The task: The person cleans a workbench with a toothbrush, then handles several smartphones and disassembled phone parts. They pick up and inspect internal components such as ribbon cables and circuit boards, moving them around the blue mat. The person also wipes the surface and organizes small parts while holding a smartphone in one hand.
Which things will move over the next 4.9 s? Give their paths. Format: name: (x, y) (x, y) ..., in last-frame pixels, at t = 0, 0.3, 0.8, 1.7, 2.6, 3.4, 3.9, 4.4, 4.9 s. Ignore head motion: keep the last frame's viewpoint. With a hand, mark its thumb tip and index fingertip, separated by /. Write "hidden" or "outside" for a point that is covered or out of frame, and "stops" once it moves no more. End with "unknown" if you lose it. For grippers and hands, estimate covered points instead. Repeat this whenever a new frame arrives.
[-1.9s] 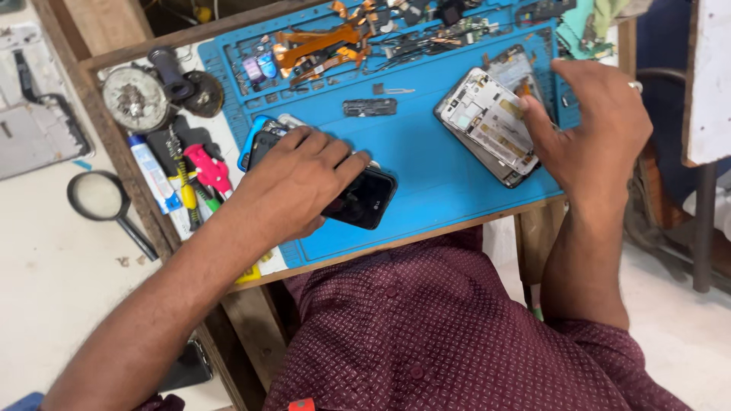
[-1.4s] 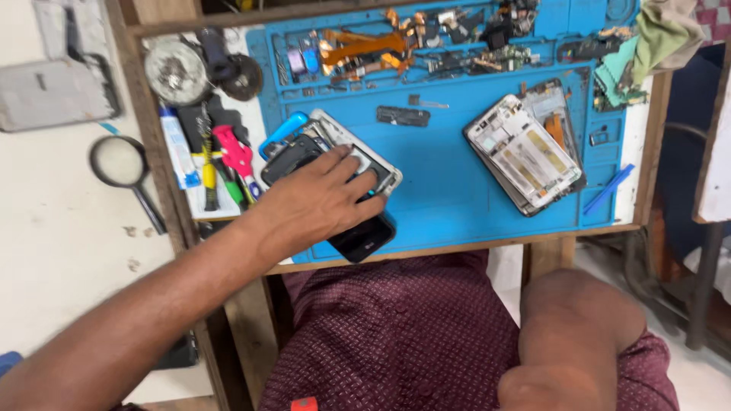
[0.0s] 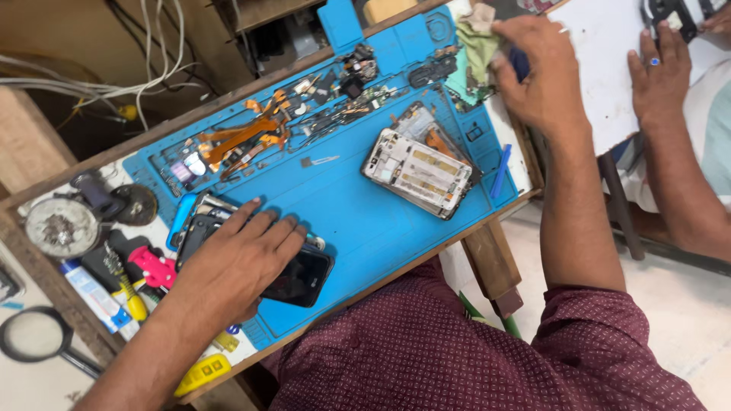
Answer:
bunch of green and beige cloths: (473, 55) (473, 54) (476, 68) (569, 61) (523, 119) (503, 102) (466, 99) (329, 142) (399, 70)
left hand: (256, 271)/(303, 224) (268, 269)/(317, 230) (268, 275)/(317, 231) (263, 286)/(317, 231) (267, 280)/(316, 225) (263, 298)/(316, 227) (271, 272)/(309, 234) (270, 273)/(287, 243) (265, 293)/(298, 253)
right hand: (492, 68)/(496, 32) (453, 92)/(474, 48) (473, 69)/(484, 52) (583, 37)/(567, 39) (498, 129)/(504, 110) (467, 101)/(502, 82) (460, 95)/(469, 54) (321, 149)/(313, 120) (431, 78)/(434, 28)

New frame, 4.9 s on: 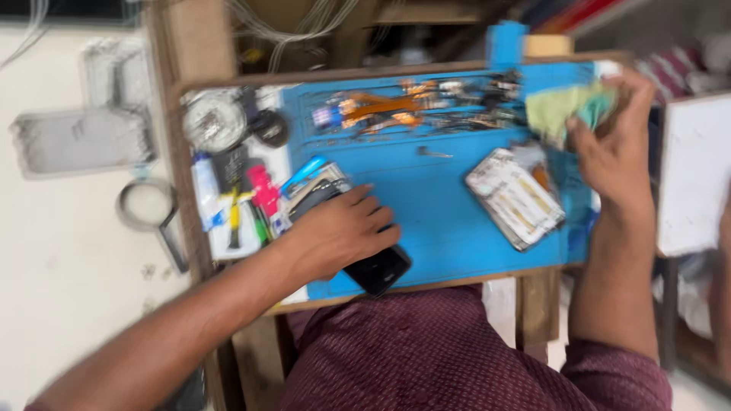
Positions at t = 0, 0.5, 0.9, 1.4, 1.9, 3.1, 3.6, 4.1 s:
bunch of green and beige cloths: (571, 111) (642, 86) (623, 101) stops
blue compartment lid: (506, 45) (506, 45) (506, 45) (506, 45) (506, 45) (506, 45) (513, 58) (492, 88)
right hand: (571, 129)/(604, 87) (613, 101)/(630, 78) (637, 91)/(645, 91) (482, 117)/(496, 74) (490, 112)/(498, 83) (486, 109)/(494, 78) (524, 59)/(534, 27) (467, 87)/(469, 82)

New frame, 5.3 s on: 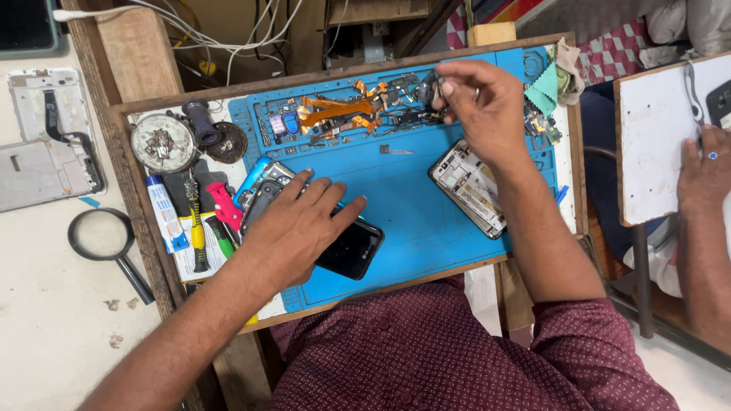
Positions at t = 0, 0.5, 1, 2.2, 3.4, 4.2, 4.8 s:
small dark phone component: (440, 91) (420, 132) (419, 138) (431, 145) (473, 156) (499, 159) (470, 160)
bunch of orange and black ribbon cables: (338, 111) (338, 111) (338, 111) (338, 111) hidden (364, 113) (362, 107)
left hand: (309, 241)/(361, 196) (433, 160)/(418, 121) (412, 146)/(413, 135) (390, 147)/(387, 129) (397, 105)/(398, 93) (356, 149)/(357, 91) (352, 141)/(346, 103)
right hand: (444, 85)/(439, 68) (431, 136)/(432, 115) (428, 143)/(431, 132) (440, 150)/(437, 141) (480, 159)/(484, 153) (502, 164)/(512, 157) (475, 164)/(480, 157)

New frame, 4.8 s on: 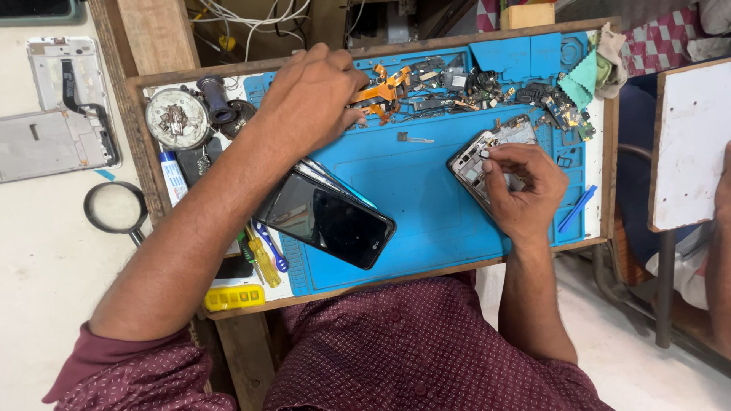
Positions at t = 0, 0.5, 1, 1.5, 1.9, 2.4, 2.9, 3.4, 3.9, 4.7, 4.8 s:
small dark phone component: (484, 154) (480, 155) (444, 168) (402, 132) (322, 85) hidden hidden hidden hidden hidden hidden
bunch of orange and black ribbon cables: (375, 91) (379, 113) (366, 81) (297, 88) (275, 90) (289, 87) (361, 89) (360, 101) (346, 112) (342, 117) (342, 117)
left hand: (362, 127)/(358, 86) (355, 119)/(360, 100) (351, 94)/(337, 70) (287, 104)/(278, 81) (256, 91)/(232, 87) (284, 107)/(269, 81) (349, 106)/(336, 79) (326, 120)/(349, 86) (323, 124)/(335, 87) (326, 138)/(326, 103) (329, 133)/(327, 104)
right hand: (490, 159)/(495, 152) (485, 160)/(491, 153) (448, 176)/(454, 170) (414, 136)/(413, 131) (332, 92)/(329, 82) (343, 91)/(342, 73) (448, 247)/(453, 223) (400, 130)/(395, 77) (363, 123)/(356, 88) (360, 136)/(356, 93) (362, 135)/(357, 92)

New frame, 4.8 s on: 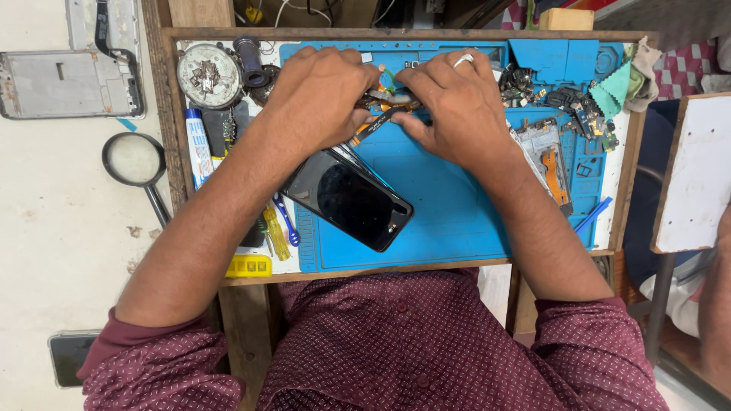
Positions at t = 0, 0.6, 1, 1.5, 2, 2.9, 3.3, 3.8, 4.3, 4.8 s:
bunch of orange and black ribbon cables: (383, 103) (393, 83) (428, 66) (396, 91) (397, 102) (407, 97) (300, 44) (306, 58) (308, 60) (317, 54)
short black ribbon cable: hidden hidden hidden (419, 104) (458, 76) hidden hidden hidden hidden hidden
left hand: (365, 118)/(369, 87) (386, 88)/(388, 55) (409, 106)/outside (409, 98)/(419, 81) (408, 102)/(413, 90) (412, 102)/(417, 98) (302, 32)/(310, 26) (311, 40)/(317, 37) (309, 30)/(324, 37) (257, 14)/(321, 23)
right hand: (398, 124)/(401, 79) (430, 89)/(424, 78) (452, 84)/(447, 72) (425, 119)/(412, 108) (457, 92)/(457, 77) (420, 133)/(421, 122) (407, 118)/(402, 95) (379, 114)/(381, 106) (371, 108)/(375, 98) (397, 71)/(409, 61)

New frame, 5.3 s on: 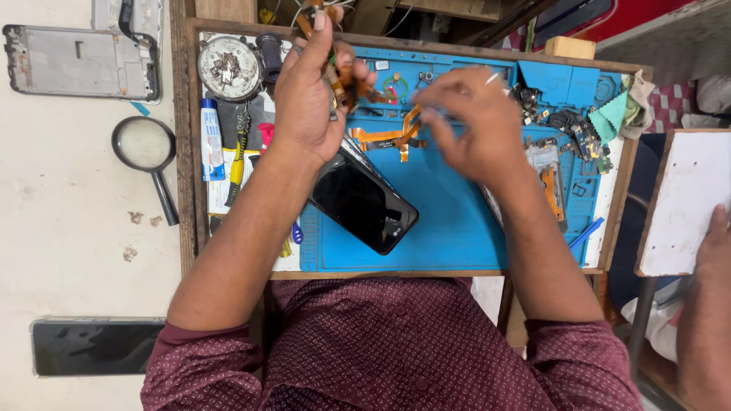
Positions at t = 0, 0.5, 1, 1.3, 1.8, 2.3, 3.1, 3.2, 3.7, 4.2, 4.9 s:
bunch of orange and black ribbon cables: (337, 63) (348, 61) (336, 59) (326, 53) (339, 61) (359, 73) (335, 53) (336, 51) (368, 58) (383, 68) (377, 69)
narrow orange ribbon cable: (306, 27) (320, 43) (307, 31) (298, 25) (314, 38) hidden hidden hidden hidden hidden hidden
bent orange ribbon cable: (386, 136) (386, 136) (386, 136) (392, 134) (402, 136) (402, 136) (394, 131) (394, 135) (461, 85) (409, 90) (403, 97)
black ribbon cable with orange ends: (388, 144) (388, 144) (388, 144) (388, 144) (388, 144) (388, 144) (401, 139) (400, 143) (465, 97) (413, 94) (415, 91)
left hand: (318, 18)/(345, 15) (357, 35)/(367, 51) (328, 34)/(346, 25) (331, 35)/(342, 22) (346, 42)/(351, 27) (329, 41)/(369, 39) (303, 14)/(350, 20) (313, 16)/(352, 19) (327, 16)/(375, 22) (337, 26)/(394, 32) (363, 32)/(385, 27)
right hand: (428, 117)/(418, 102) (433, 120)/(437, 112) (418, 62)/(420, 51) (420, 134)/(405, 121) (479, 161)/(480, 142) (402, 101)/(408, 83) (416, 149)/(418, 138) (418, 145)/(421, 139) (468, 112)/(479, 105) (425, 107)/(441, 85) (410, 124)/(448, 112)

